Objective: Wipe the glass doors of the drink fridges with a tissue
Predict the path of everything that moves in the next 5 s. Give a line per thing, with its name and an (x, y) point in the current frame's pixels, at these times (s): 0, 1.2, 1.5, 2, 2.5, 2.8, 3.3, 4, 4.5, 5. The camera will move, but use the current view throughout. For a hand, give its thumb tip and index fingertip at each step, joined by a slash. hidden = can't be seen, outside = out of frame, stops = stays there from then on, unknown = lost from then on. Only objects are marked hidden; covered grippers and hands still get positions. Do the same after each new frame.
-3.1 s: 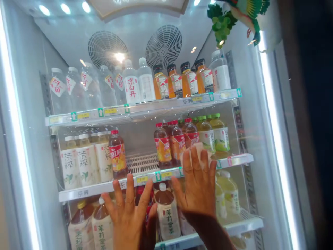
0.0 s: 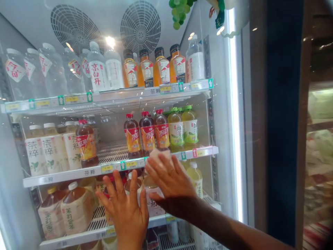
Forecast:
white tissue: (159, 159) (98, 164) (82, 174) (93, 151) (113, 164) (136, 162) (182, 147) (184, 142) (139, 139) (94, 134)
left hand: (138, 189)/(134, 173) (81, 199)/(71, 180) (63, 202)/(48, 182) (63, 202)/(42, 183) (84, 195)/(69, 174) (113, 190)/(103, 168) (156, 184)/(152, 160) (162, 176)/(160, 153) (119, 180)/(110, 157) (61, 186)/(45, 164)
right hand: (151, 187)/(149, 159) (89, 207)/(79, 178) (74, 210)/(63, 181) (74, 205)/(66, 170) (99, 208)/(91, 176) (126, 205)/(118, 171) (172, 188)/(168, 152) (175, 181)/(171, 145) (126, 188)/(123, 146) (68, 194)/(72, 150)

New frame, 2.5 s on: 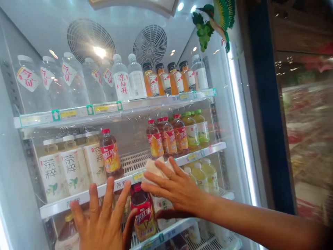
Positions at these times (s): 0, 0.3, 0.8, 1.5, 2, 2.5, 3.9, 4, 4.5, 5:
white tissue: (156, 169) (177, 163) (217, 144) (220, 139) (184, 140) (145, 139) (171, 143) (172, 157) (231, 154) (232, 169)
left hand: (137, 208)/(128, 185) (166, 195)/(162, 171) (205, 180)/(205, 157) (209, 172)/(210, 149) (174, 183)/(170, 159) (117, 201)/(108, 176) (143, 198)/(135, 173) (157, 194)/(153, 170) (211, 193)/(207, 167) (211, 199)/(208, 175)
right hand: (154, 218)/(141, 185) (181, 208)/(167, 174) (218, 181)/(210, 149) (221, 174)/(214, 142) (185, 189)/(175, 148) (130, 208)/(125, 158) (149, 200)/(152, 158) (161, 203)/(162, 160) (212, 191)/(221, 163) (214, 194)/(224, 166)

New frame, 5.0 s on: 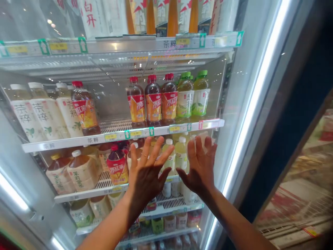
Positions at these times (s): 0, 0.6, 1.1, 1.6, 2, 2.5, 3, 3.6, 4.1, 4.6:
white tissue: (200, 142) (152, 151) (110, 164) (87, 148) (85, 135) (132, 151) (185, 137) (202, 127) (148, 131) (65, 123)
left hand: (169, 166)/(171, 144) (123, 175)/(121, 155) (86, 184)/(82, 166) (67, 180)/(53, 163) (71, 177)/(58, 159) (108, 168)/(101, 149) (160, 161)/(164, 142) (161, 156)/(165, 135) (120, 155)/(112, 134) (58, 161)/(23, 143)
right hand: (173, 162)/(191, 138) (131, 168)/(142, 146) (95, 175)/(98, 159) (80, 171)/(66, 157) (73, 165)/(67, 144) (114, 167)/(116, 144) (164, 160)/(173, 138) (173, 149)/(189, 124) (125, 149)/(139, 120) (52, 152)/(51, 121)

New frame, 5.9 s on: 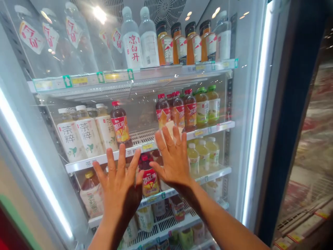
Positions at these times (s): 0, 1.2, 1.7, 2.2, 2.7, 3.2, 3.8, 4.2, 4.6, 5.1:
white tissue: (171, 131) (244, 143) (209, 151) (171, 165) (145, 184) (139, 184) (192, 111) (214, 94) (226, 67) (212, 27)
left hand: (141, 171)/(139, 152) (206, 163)/(216, 145) (172, 188)/(179, 174) (137, 195)/(136, 181) (115, 197)/(106, 185) (116, 194)/(109, 177) (169, 147)/(178, 125) (194, 118)/(208, 91) (197, 98)/(205, 70) (158, 104)/(166, 72)
right hand: (149, 167)/(158, 137) (223, 161)/(234, 140) (196, 181)/(202, 156) (152, 191)/(162, 171) (128, 197)/(130, 180) (123, 201)/(123, 182) (177, 145)/(184, 118) (202, 121)/(212, 88) (208, 100)/(220, 61) (185, 96)/(189, 49)

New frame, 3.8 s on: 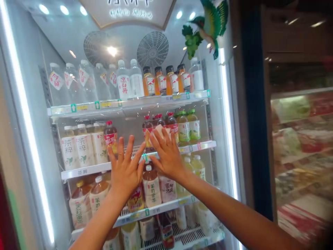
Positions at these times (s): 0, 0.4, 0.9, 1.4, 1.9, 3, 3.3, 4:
white tissue: (160, 133) (176, 121) (182, 103) (164, 83) (142, 165) (165, 208) (181, 238) (231, 238)
left hand: (143, 161)/(145, 144) (162, 138)/(169, 119) (165, 123)/(168, 105) (134, 127)/(137, 107) (120, 190)/(118, 173) unknown
right hand: (150, 159)/(151, 138) (171, 141)/(171, 118) (174, 125)/(174, 100) (153, 122)/(151, 94) (126, 197)/(127, 172) (151, 241)/(152, 219) outside/(174, 248) (218, 248)/(226, 244)

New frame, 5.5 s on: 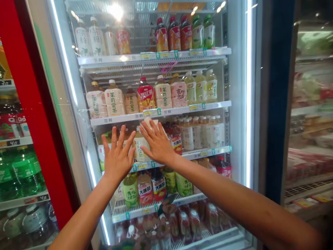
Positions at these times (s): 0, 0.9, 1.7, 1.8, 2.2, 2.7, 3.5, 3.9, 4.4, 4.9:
white tissue: (149, 126) (197, 129) (199, 131) (194, 118) (165, 119) (168, 126) (219, 149) (234, 145) (195, 163) (164, 142)
left hand: (134, 148)/(135, 131) (180, 143)/(187, 127) (177, 141)/(186, 126) (172, 142)/(179, 127) (146, 150)/(150, 135) (148, 157)/(150, 141) (194, 164)/(198, 150) (195, 166)/(198, 151) (168, 172)/(168, 157) (144, 173)/(142, 160)
right hand: (140, 149)/(139, 129) (191, 151)/(189, 131) (194, 155)/(189, 134) (186, 147)/(183, 125) (162, 151)/(156, 128) (159, 161)/(159, 136) (203, 165)/(214, 149) (216, 159)/(230, 144) (178, 172)/(186, 156) (151, 163)/(156, 146)

